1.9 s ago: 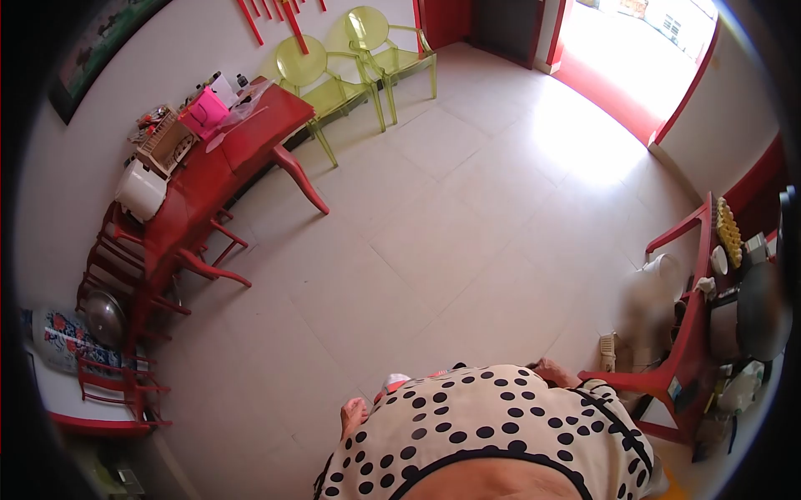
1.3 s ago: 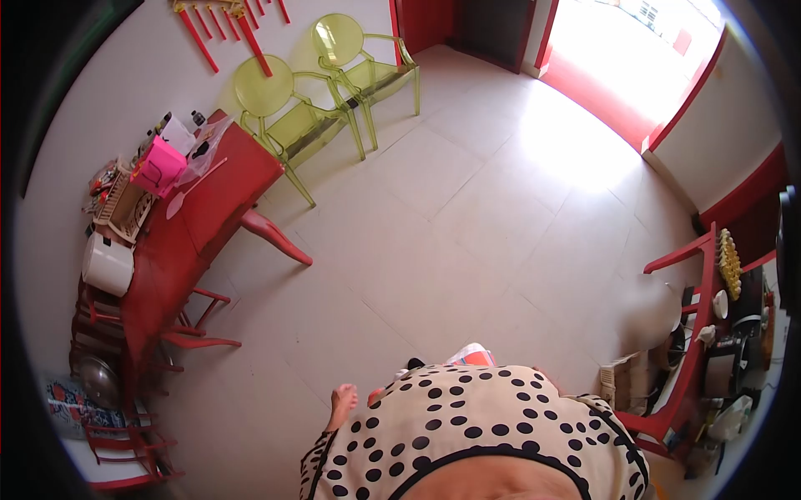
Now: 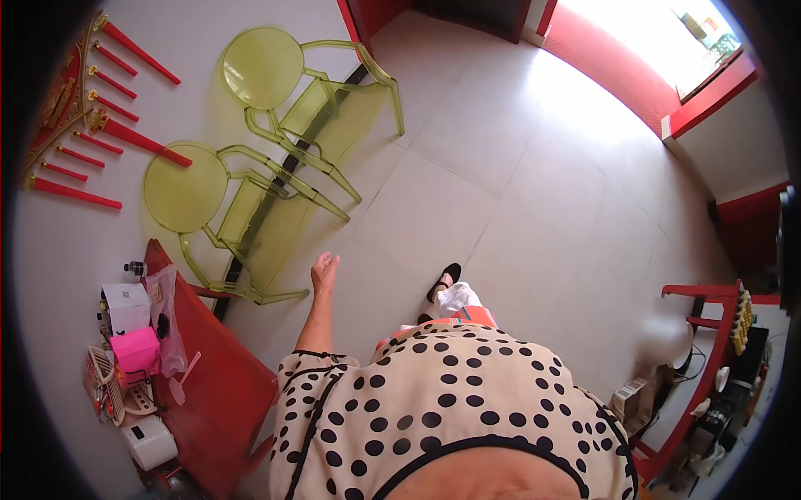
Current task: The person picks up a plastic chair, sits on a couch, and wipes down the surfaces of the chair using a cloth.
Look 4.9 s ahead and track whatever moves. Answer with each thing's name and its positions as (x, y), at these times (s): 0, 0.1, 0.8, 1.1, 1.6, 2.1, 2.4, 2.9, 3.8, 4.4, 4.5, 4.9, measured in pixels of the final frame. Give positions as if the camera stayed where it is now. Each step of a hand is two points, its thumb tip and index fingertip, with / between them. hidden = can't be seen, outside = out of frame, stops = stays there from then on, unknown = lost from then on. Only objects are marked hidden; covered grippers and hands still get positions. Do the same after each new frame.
translucent green plastic armchair: (244, 220) (244, 220) (306, 195) (333, 122) (360, 117) (418, 125) (442, 155) (481, 197) (534, 331) (528, 373) (523, 380) (495, 408)
dark brown cloth: hidden hidden (505, 252) (456, 293) (405, 330) (359, 397) (355, 409) (434, 427) outside outside outside outside
left hand: (337, 259)/(328, 257) (334, 232)/(323, 231) (303, 133)/(296, 140) (339, 122)/(334, 128) (374, 137)/(370, 141) (413, 166)/(407, 165) (441, 215)/(434, 212) (495, 314)/(487, 309) (536, 412)/(529, 406) (539, 436)/(532, 434) (530, 446)/(523, 445) (506, 480)/(501, 482)
right hand: (527, 356)/(532, 359) (529, 350)/(533, 353) (504, 246)/(507, 253) (454, 291)/(458, 303) (406, 326)/(413, 337) (365, 395)/(363, 402) (352, 408)/(352, 411) (431, 426)/(422, 430) outside outside outside outside

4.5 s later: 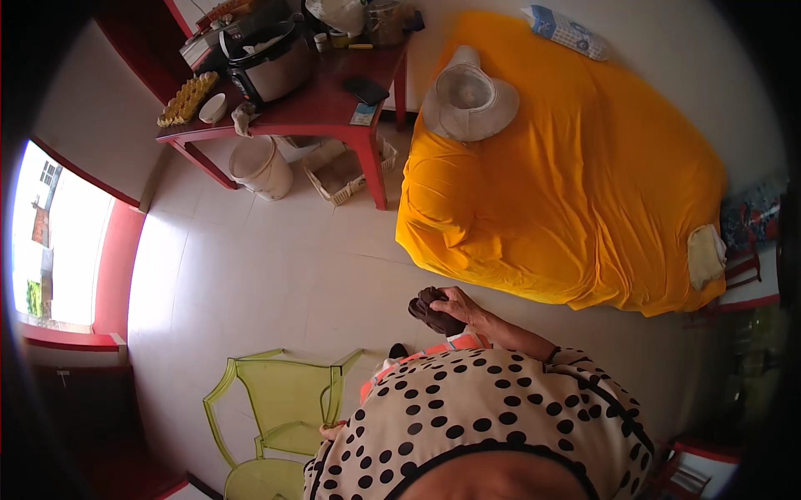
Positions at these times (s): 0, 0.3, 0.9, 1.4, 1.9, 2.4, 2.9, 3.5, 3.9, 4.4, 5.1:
translucent green plastic armchair: (278, 419) (325, 416) (397, 410) (413, 402) (437, 392) (480, 398) (496, 398) (486, 407) (490, 403) (494, 403) (486, 407)
dark brown cloth: (433, 311) (417, 235) (416, 226) (415, 224) (400, 228) (405, 231) (399, 231) (411, 234) (427, 336) (495, 325) (432, 345)
left hand: (322, 410)/(328, 412) (381, 417)/(387, 420) (480, 421)/(490, 420) (499, 416)/(503, 417) (511, 410)/(514, 414) (546, 393)/(550, 393) (562, 386)/(566, 386) (559, 403)/(563, 408) (558, 398)/(562, 400) stops
right hand: (433, 307)/(433, 305) (412, 236)/(411, 228) (404, 221)/(399, 216) (402, 214)/(396, 218) (390, 220)/(380, 225) (390, 224)/(380, 229) (384, 224)/(374, 228) (399, 235)/(389, 239) (418, 335)/(405, 334) (479, 331)/(475, 334) (412, 339)/(416, 350)

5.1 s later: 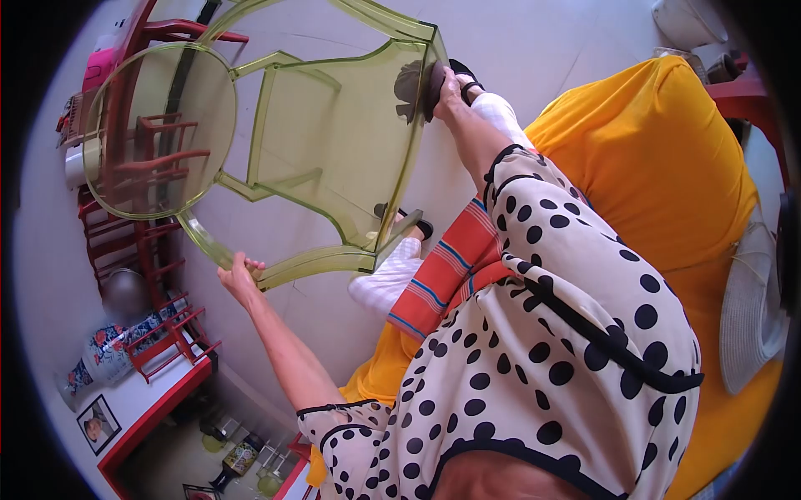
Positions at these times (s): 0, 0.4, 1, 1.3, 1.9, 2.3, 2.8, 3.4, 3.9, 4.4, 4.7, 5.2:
translucent green plastic armchair: (275, 131) (279, 127) (282, 128) (281, 130) (279, 139) (279, 150) (286, 154) (292, 146) (273, 150) (260, 157) (245, 163) (245, 166)
dark brown cloth: (419, 90) (414, 107) (406, 142) (429, 87) (390, 131) (370, 67) (315, 192) (406, 66) (397, 20) (332, 3) (287, 18) (278, 102)
right hand: (439, 60)/(420, 65) (421, 82)/(403, 85) (417, 117)/(399, 120) (445, 62)/(433, 68) (395, 161)/(389, 140) (368, 77)/(360, 56) (334, 214)/(318, 202) (425, 85)/(401, 64) outside outside (243, 12)/(236, 11) (279, 148)/(266, 135)

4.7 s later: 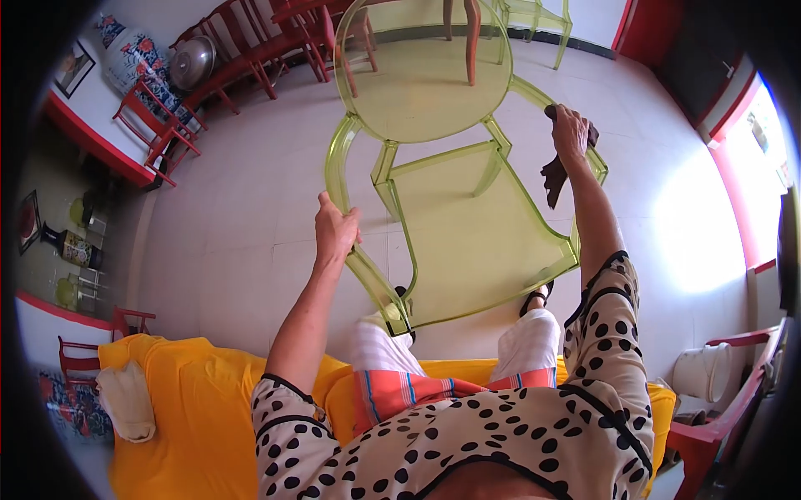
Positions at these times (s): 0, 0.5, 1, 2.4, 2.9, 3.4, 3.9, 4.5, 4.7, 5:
translucent green plastic armchair: (451, 185) (448, 187) (455, 199) (448, 189) (456, 180) (455, 179) (451, 181) (456, 211) (455, 216) (463, 210)
dark brown cloth: (559, 156) (477, 171) (433, 231) (424, 205) (429, 185) (473, 175) (475, 177) (500, 237) (471, 275) (414, 308)
right hand: (556, 117)/(554, 109) (437, 190)/(442, 171) (408, 278)/(402, 264) (412, 208)/(414, 174) (417, 177)/(412, 165) (476, 161)/(482, 151) (482, 170)/(488, 164) (494, 249)/(508, 225) (464, 286)/(474, 259) (413, 326)/(409, 297)

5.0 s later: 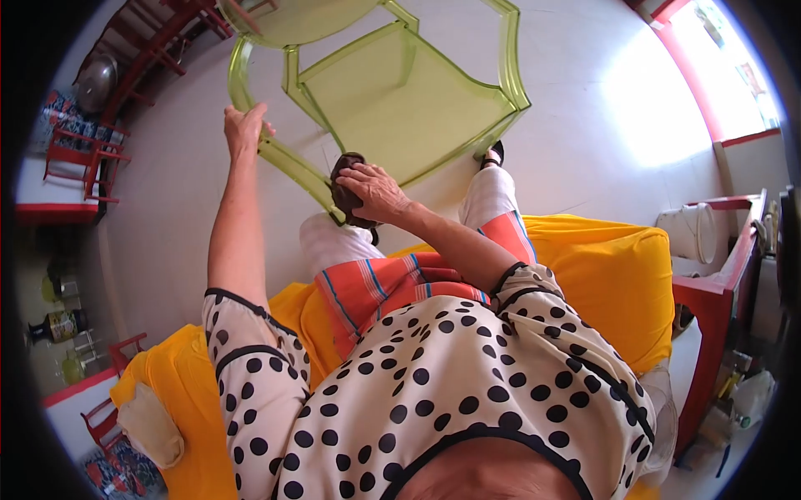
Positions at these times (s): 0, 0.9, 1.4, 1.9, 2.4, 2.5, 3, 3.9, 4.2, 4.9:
translucent green plastic armchair: (373, 77) (365, 70) (361, 62) (370, 61) (364, 84) (362, 86) (362, 92) (348, 89) (343, 87) (346, 80)
dark brown cloth: (352, 190) (460, 98) (397, 133) (405, 138) (441, 145) (442, 146) (440, 141) (431, 103) (399, 75) (358, 110)
left hand: (265, 103)/(249, 108) (263, 105)/(247, 110) (261, 105)/(246, 110) (263, 108)/(247, 114) (295, 158)/(273, 164) (302, 168)/(277, 170) (262, 135)/(230, 130) (252, 95)/(230, 89) stops
right hand: (357, 209)/(343, 179) (441, 111)/(446, 87) (372, 154)/(365, 125) (388, 166)/(380, 134) (430, 165)/(425, 136) (433, 167)/(428, 137) (433, 164)/(430, 132) (411, 111)/(413, 82) (370, 70)/(381, 44) (326, 137)/(310, 123)

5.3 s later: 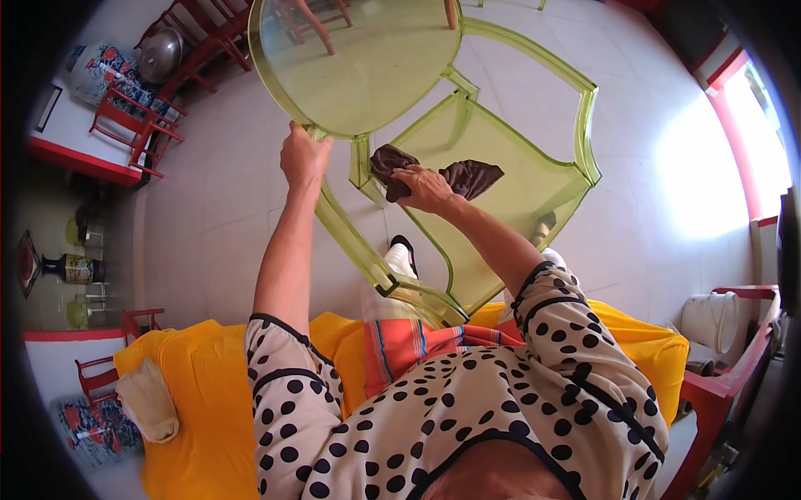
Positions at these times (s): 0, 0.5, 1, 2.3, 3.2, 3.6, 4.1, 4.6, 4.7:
translucent green plastic armchair: (428, 144) (439, 145) (430, 159) (431, 152) (423, 144) (409, 139) (401, 141) (431, 148) (433, 149)
dark brown cloth: (433, 175) (441, 165) (522, 176) (550, 196) (552, 68) (478, 11) outside (285, 129) (293, 134)
left hand: (328, 137)/(304, 129) (328, 138)/(307, 126) (327, 137)/(305, 125) (328, 138)/(307, 126) (328, 138)/(307, 127) (329, 132)/(307, 127) (328, 137)/(306, 128) (307, 128)/(307, 114) (305, 125)/(311, 112)
right hand: (400, 202)/(394, 174) (415, 170)/(419, 145) (514, 174)/(532, 154) (543, 170)/(561, 156) (545, 52)/(562, 42) outside outside (291, 152)/(272, 127) (298, 155)/(288, 123)

